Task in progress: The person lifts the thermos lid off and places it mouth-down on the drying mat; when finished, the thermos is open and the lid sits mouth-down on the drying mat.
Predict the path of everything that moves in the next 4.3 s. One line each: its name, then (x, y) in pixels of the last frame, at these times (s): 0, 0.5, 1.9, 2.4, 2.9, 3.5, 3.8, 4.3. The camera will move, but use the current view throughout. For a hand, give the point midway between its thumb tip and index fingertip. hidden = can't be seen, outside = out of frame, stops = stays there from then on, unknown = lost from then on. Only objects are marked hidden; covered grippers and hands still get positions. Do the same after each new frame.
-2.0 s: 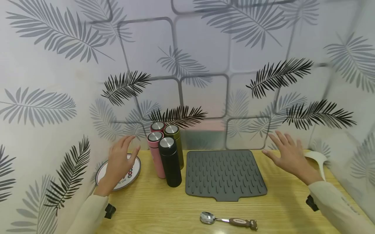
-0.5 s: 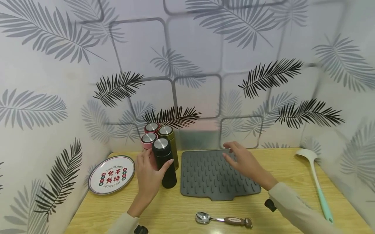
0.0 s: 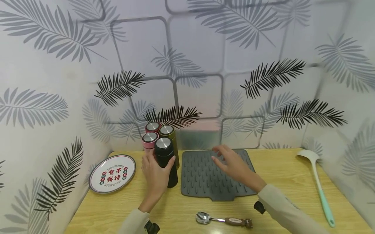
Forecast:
black thermos body: (168, 169) (172, 169) (173, 176) stops
black thermos lid: (164, 146) (171, 147) (200, 164) (202, 168) stops
left hand: (168, 150) (174, 151) (192, 165) (193, 168) stops
right hand: (210, 151) (197, 151) (195, 160) (198, 165) (203, 154) (200, 163) (200, 169) (203, 157)

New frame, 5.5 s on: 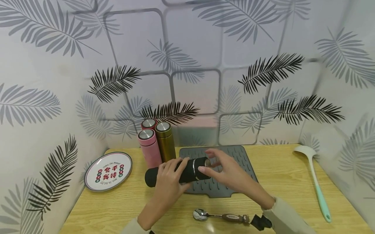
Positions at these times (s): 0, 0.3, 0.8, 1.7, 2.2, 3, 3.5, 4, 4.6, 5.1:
black thermos body: (169, 174) (170, 174) (169, 174) (168, 173) (170, 170) (166, 163) stops
black thermos lid: (203, 168) (202, 169) (202, 168) (205, 157) (203, 147) (197, 145) (193, 148) (192, 150) stops
left hand: (192, 167) (193, 167) (191, 167) (185, 164) (181, 159) (173, 150) (173, 148) stops
right hand: (202, 156) (201, 157) (199, 164) (205, 153) (202, 143) (195, 142) (191, 145) (191, 148) stops

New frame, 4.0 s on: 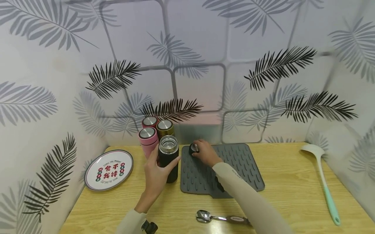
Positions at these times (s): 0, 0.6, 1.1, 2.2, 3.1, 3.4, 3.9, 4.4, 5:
pink thermos body: (149, 150) (149, 150) (149, 150) (149, 150) (149, 150) (149, 150) (152, 158) (149, 162) (145, 166)
pink thermos lid: (148, 135) (148, 135) (148, 135) (148, 135) (148, 135) (148, 135) (146, 137) (144, 139) (150, 146)
left hand: (175, 148) (174, 148) (174, 146) (170, 147) (150, 146) (151, 146) (153, 145) (151, 146) (150, 154)
right hand: (193, 146) (195, 148) (195, 148) (196, 149) (201, 146) (206, 147) (207, 148) (204, 149) (200, 150)

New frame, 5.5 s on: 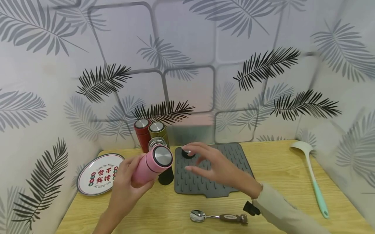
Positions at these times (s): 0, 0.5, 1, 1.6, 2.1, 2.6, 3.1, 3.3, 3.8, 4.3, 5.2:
pink thermos body: (143, 171) (160, 177) (162, 179) (159, 178) (159, 175) stops
pink thermos lid: (159, 159) (181, 167) (186, 170) (191, 171) (194, 172) (195, 176) (195, 174) (196, 173) (196, 173) (194, 171) (197, 172)
left hand: (154, 164) (170, 169) (174, 172) (177, 171) (179, 170) stops
right hand: (187, 156) (185, 160) (185, 164) (190, 171) (195, 158) (195, 169) (194, 170) (195, 162) (196, 163) (194, 171) (200, 162)

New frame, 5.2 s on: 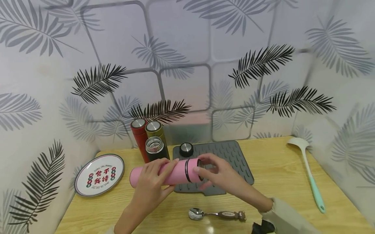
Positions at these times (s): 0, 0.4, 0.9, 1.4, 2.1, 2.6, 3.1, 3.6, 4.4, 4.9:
pink thermos body: (158, 174) (157, 174) (157, 175) (159, 174) (158, 163) (133, 155) (133, 159) (135, 161) (139, 164) (140, 165)
pink thermos lid: (194, 170) (193, 170) (194, 169) (196, 168) (203, 155) (210, 146) (214, 140) (213, 142) (207, 145) (204, 147)
left hand: (179, 169) (179, 169) (179, 169) (179, 169) (165, 157) (139, 145) (139, 148) (140, 150) (144, 153) (144, 155)
right hand: (197, 161) (194, 165) (194, 169) (196, 165) (205, 151) (209, 141) (212, 136) (210, 137) (205, 141) (201, 143)

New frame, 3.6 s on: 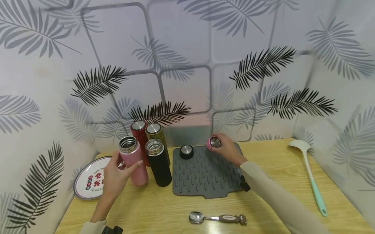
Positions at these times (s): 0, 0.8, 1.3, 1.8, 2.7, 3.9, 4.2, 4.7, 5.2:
pink thermos body: (135, 163) (139, 166) (140, 167) stops
pink thermos lid: (214, 144) (208, 147) (205, 149) (203, 150) stops
left hand: (140, 152) (144, 155) (144, 156) (145, 157) (144, 159) (139, 140) (143, 136) (145, 135) (142, 135)
right hand: (210, 139) (205, 142) (202, 145) (200, 147) stops

